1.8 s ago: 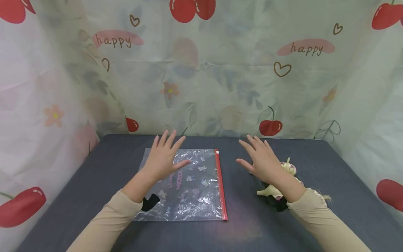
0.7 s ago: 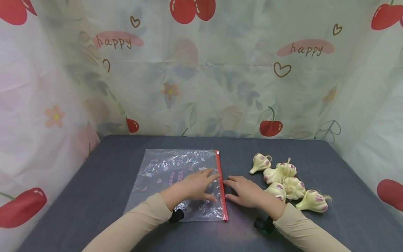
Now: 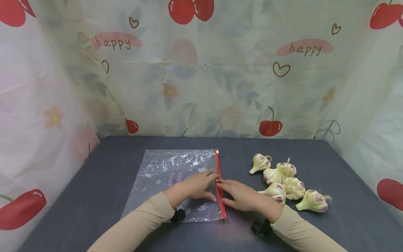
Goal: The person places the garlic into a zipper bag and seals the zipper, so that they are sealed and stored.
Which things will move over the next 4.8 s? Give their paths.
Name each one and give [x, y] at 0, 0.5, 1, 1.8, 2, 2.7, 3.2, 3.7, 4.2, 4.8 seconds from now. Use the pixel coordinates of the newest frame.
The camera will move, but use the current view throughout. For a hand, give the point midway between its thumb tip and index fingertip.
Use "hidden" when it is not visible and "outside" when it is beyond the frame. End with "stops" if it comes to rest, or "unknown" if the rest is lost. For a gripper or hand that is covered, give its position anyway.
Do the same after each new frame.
clear zipper bag with red seal: [178, 183] [179, 182] [182, 178] stops
left hand: [218, 186] [216, 188] [212, 179] [205, 172] [205, 172] [204, 167] [204, 165] [203, 163] stops
right hand: [218, 190] [216, 189] [218, 187] [219, 186] [220, 186] [220, 182] [226, 177] [238, 172] [256, 176] [265, 187]

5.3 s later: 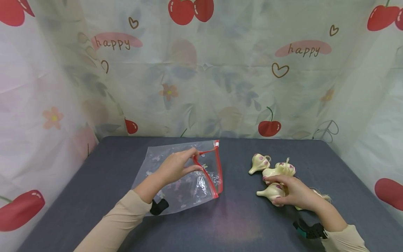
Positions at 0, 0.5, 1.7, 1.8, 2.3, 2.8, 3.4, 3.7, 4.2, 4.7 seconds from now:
garlic bulb with purple streaks: [274, 193] [273, 193] [268, 182] [266, 181] [263, 175] [260, 171] [254, 167] [249, 166] [241, 164] [232, 164]
right hand: [265, 189] [265, 188] [262, 178] [261, 177] [257, 171] [256, 167] [250, 163] [247, 162] [239, 160] [230, 160]

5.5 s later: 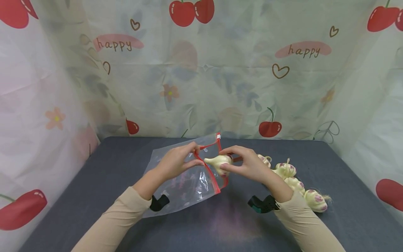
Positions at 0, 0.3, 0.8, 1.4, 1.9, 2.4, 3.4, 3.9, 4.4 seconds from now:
garlic bulb with purple streaks: [222, 165] [218, 166] [212, 167] [205, 169] [200, 178] [201, 178] stops
right hand: [220, 160] [216, 161] [210, 162] [204, 163] [210, 162] [218, 162] [244, 153] [253, 148] [256, 149]

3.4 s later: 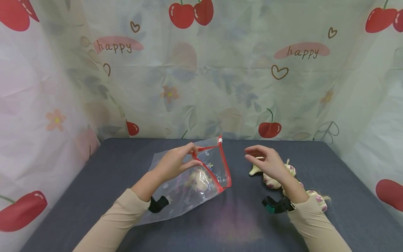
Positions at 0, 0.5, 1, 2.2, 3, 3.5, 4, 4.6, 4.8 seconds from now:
garlic bulb with purple streaks: [258, 166] [258, 166] [258, 166] [258, 163] [258, 158] [257, 156] [253, 154] [248, 154] [245, 154]
right hand: [244, 154] [253, 149] [256, 150] [255, 156] [256, 150] [256, 149] [252, 147] [248, 146] [246, 147]

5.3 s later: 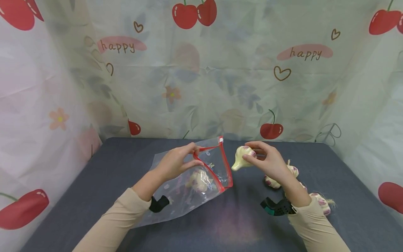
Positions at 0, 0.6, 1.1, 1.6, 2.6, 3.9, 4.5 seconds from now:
garlic bulb with purple streaks: [244, 157] [237, 159] [228, 163] [222, 167] [215, 171] [213, 177] [214, 179]
right hand: [243, 150] [235, 153] [228, 157] [221, 160] [216, 163] [217, 164] [223, 162]

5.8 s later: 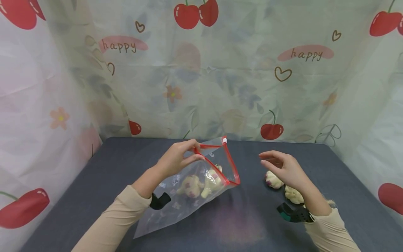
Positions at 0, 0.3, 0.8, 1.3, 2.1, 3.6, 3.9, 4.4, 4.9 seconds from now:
garlic bulb with purple streaks: [274, 180] [274, 180] [274, 180] [274, 180] [274, 179] [265, 169] [263, 167] [260, 165] [256, 163]
right hand: [258, 159] [263, 159] [270, 158] [272, 163] [274, 167] [269, 157] [267, 156] [266, 154] [263, 152]

